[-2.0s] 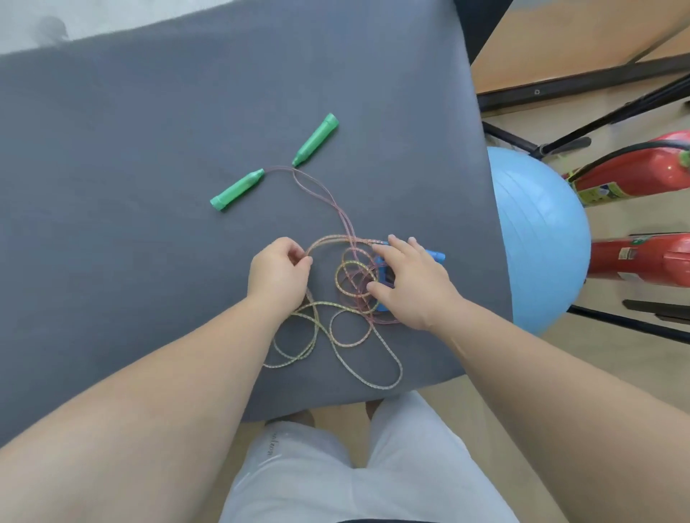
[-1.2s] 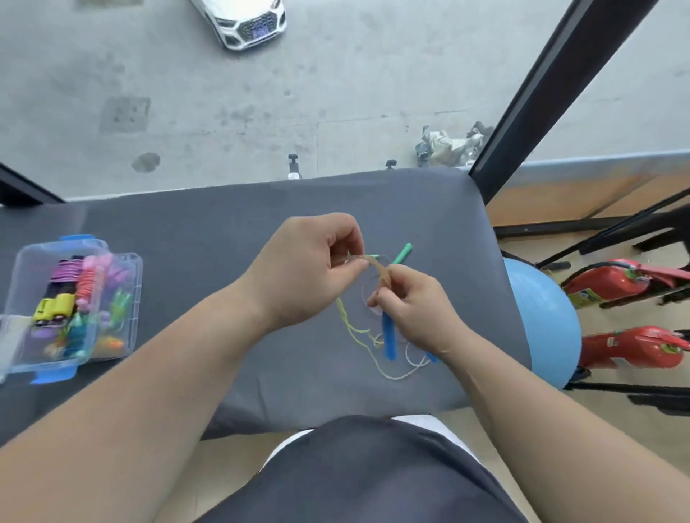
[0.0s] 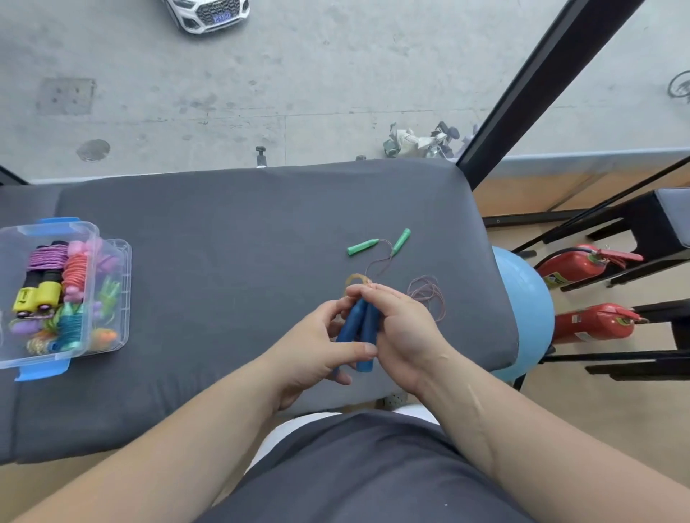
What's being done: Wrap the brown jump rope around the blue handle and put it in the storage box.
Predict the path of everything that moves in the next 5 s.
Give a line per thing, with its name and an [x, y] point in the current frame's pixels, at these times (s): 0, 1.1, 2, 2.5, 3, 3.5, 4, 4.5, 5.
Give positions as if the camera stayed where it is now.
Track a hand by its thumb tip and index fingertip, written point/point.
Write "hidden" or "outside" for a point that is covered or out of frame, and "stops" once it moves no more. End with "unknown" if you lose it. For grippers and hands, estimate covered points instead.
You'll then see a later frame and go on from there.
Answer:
brown jump rope with blue handles: [359, 327] [306, 329] [264, 282] [263, 283] [294, 311] [317, 322] [314, 311] [308, 292] [322, 311]
left hand: [376, 348]/[365, 303] [326, 347]/[328, 332] [284, 250]/[282, 271] [261, 241]/[270, 248] [305, 294]/[296, 283] [335, 338]/[313, 330] [330, 327]/[313, 308] [309, 309]/[298, 302] [321, 345]/[304, 329]
right hand: [356, 291]/[347, 292] [333, 302]/[354, 328] [292, 297]/[302, 312] [265, 311]/[293, 307] [319, 332]/[333, 317] [343, 312]/[343, 300] [323, 316]/[325, 291] [342, 309]/[348, 317] [338, 312]/[344, 319]

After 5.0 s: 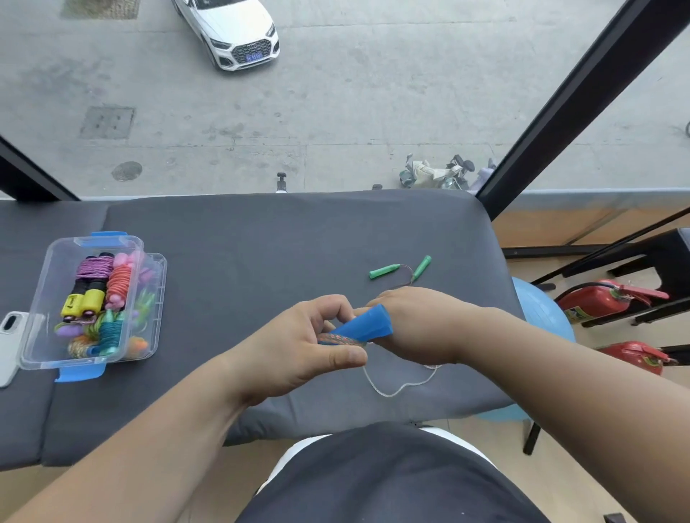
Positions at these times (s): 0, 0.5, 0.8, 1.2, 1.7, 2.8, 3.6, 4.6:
brown jump rope with blue handles: [359, 327] [336, 293] [345, 291] [339, 288] [359, 333] [359, 337] [357, 266] [343, 309]
left hand: [362, 357]/[344, 342] [334, 298]/[333, 310] [339, 279]/[356, 298] [341, 277]/[344, 295] [362, 342]/[342, 339] [365, 353]/[349, 339] [361, 287]/[341, 287] [363, 318]/[340, 313]
right hand: [371, 329]/[377, 336] [389, 312]/[409, 326] [397, 300]/[407, 325] [395, 291]/[403, 313] [367, 302]/[373, 311] [374, 303]/[393, 310] [395, 302]/[399, 308] [364, 306]/[362, 312]

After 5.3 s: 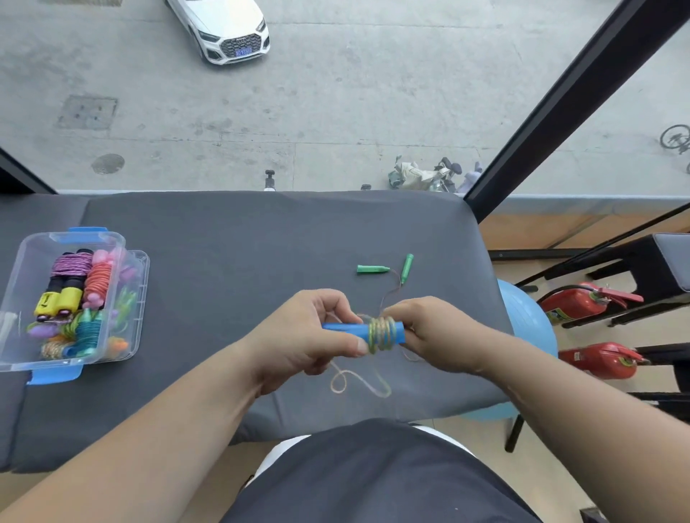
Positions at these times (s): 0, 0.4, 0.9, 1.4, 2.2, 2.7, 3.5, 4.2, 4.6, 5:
brown jump rope with blue handles: [369, 333] [341, 322] [345, 294] [366, 266] [375, 321] [348, 305] [383, 258] [385, 338] [362, 324] [370, 274]
left hand: [365, 353]/[352, 332] [353, 334]/[330, 324] [359, 303]/[348, 299] [352, 275]/[339, 285] [362, 334]/[353, 319] [364, 314]/[338, 308] [365, 266]/[366, 270] [371, 345]/[373, 334] [361, 331]/[348, 321] [349, 275]/[345, 283]
right hand: [384, 328]/[383, 334] [350, 300]/[365, 313] [374, 291]/[362, 287] [378, 296]/[386, 297] [386, 314]/[379, 309] [360, 284]/[370, 300] [403, 288]/[397, 289] [394, 335]/[397, 340] [359, 298]/[369, 312] [378, 300]/[368, 293]

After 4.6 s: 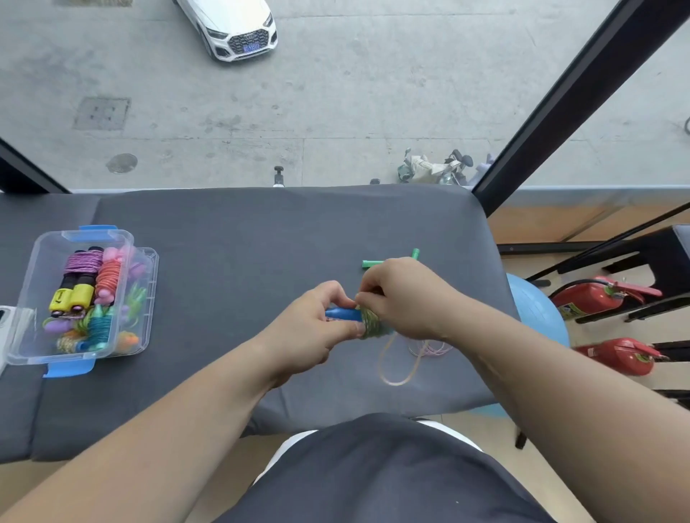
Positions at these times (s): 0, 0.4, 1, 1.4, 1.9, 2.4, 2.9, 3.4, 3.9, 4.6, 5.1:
brown jump rope with blue handles: [361, 319] [368, 269] [391, 335] [372, 360] [353, 290] [377, 300] [393, 274] [391, 283] [372, 328] [383, 315] [373, 292]
left hand: [360, 326]/[347, 316] [348, 270]/[343, 278] [374, 318]/[361, 321] [372, 361]/[355, 349] [361, 278]/[353, 288] [371, 274]/[365, 290] [405, 301]/[383, 291] [394, 275]/[387, 274] [390, 345]/[377, 326] [382, 327]/[379, 299] [365, 285]/[374, 281]
right hand: [358, 293]/[368, 307] [376, 295]/[365, 288] [398, 325]/[393, 324] [372, 313]/[379, 324] [375, 284]/[368, 291] [387, 310]/[387, 290] [399, 286]/[410, 262] [400, 270]/[396, 268] [396, 324]/[410, 330] [404, 305]/[397, 316] [413, 311]/[420, 322]

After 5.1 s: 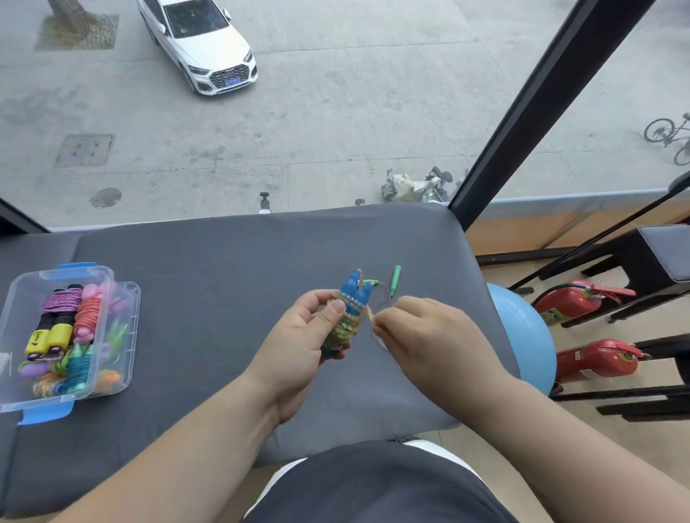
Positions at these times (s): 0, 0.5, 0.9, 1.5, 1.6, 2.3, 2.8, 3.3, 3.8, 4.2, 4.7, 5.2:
brown jump rope with blue handles: [347, 313] [394, 348] [462, 347] [510, 336] [515, 335] [522, 324] [501, 305] [357, 340] [132, 369] [68, 358] [10, 370] [17, 384]
left hand: [339, 306]/[348, 302] [400, 327]/[405, 338] [461, 331]/[468, 336] [509, 324]/[505, 321] [516, 325]/[508, 324] [508, 312]/[508, 323] [483, 288]/[490, 299] [351, 310]/[359, 308] [135, 344]/[143, 339] [65, 346]/[76, 342] outside/[1, 373] outside
right hand: [386, 328]/[394, 338] [433, 319]/[432, 317] [487, 312]/[491, 316] [526, 302]/[522, 308] [528, 305]/[527, 309] [530, 316]/[527, 312] [503, 300]/[509, 280] [369, 309]/[379, 295] [141, 336]/[156, 330] [66, 371]/[67, 334] [29, 390]/[15, 363] [42, 394]/[21, 383]

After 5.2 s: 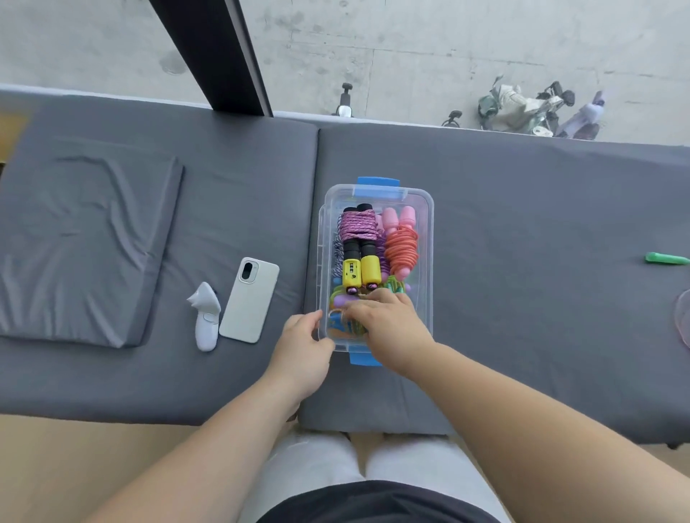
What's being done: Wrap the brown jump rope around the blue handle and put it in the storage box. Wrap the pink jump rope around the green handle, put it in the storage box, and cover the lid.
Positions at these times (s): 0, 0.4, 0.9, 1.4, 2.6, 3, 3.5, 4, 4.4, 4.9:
brown jump rope with blue handles: [347, 320] [362, 323] [382, 327] stops
pink jump rope with green handles: [671, 261] [671, 261] [671, 261] [671, 261] [651, 276] outside outside outside outside outside
left hand: [325, 337]/[320, 308] [394, 316]/[386, 301] [676, 363]/[650, 349] outside outside/[689, 339] outside outside outside outside outside
right hand: [374, 337]/[345, 318] [432, 338]/[425, 309] outside/[678, 381] outside outside outside outside outside outside outside

